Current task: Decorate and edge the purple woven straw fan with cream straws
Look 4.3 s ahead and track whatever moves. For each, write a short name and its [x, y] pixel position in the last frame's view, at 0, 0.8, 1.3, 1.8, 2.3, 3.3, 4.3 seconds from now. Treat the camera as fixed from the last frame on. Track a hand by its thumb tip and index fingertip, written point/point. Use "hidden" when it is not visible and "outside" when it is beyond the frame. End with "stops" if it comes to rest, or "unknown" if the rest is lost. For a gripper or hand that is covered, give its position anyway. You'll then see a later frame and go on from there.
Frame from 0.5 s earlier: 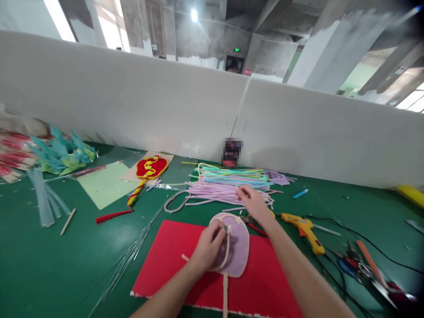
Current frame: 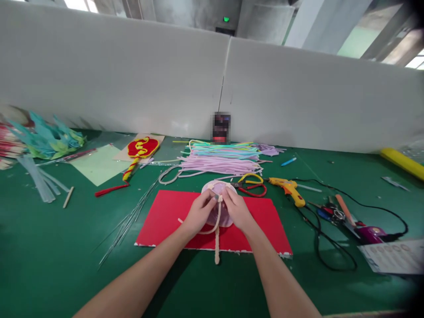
left hand: [218, 198]/[215, 205] [214, 199]/[218, 200] [216, 201]/[219, 203] [217, 197]/[218, 204] [218, 196]/[216, 202] [220, 200]/[218, 202] [223, 206]/[220, 208]

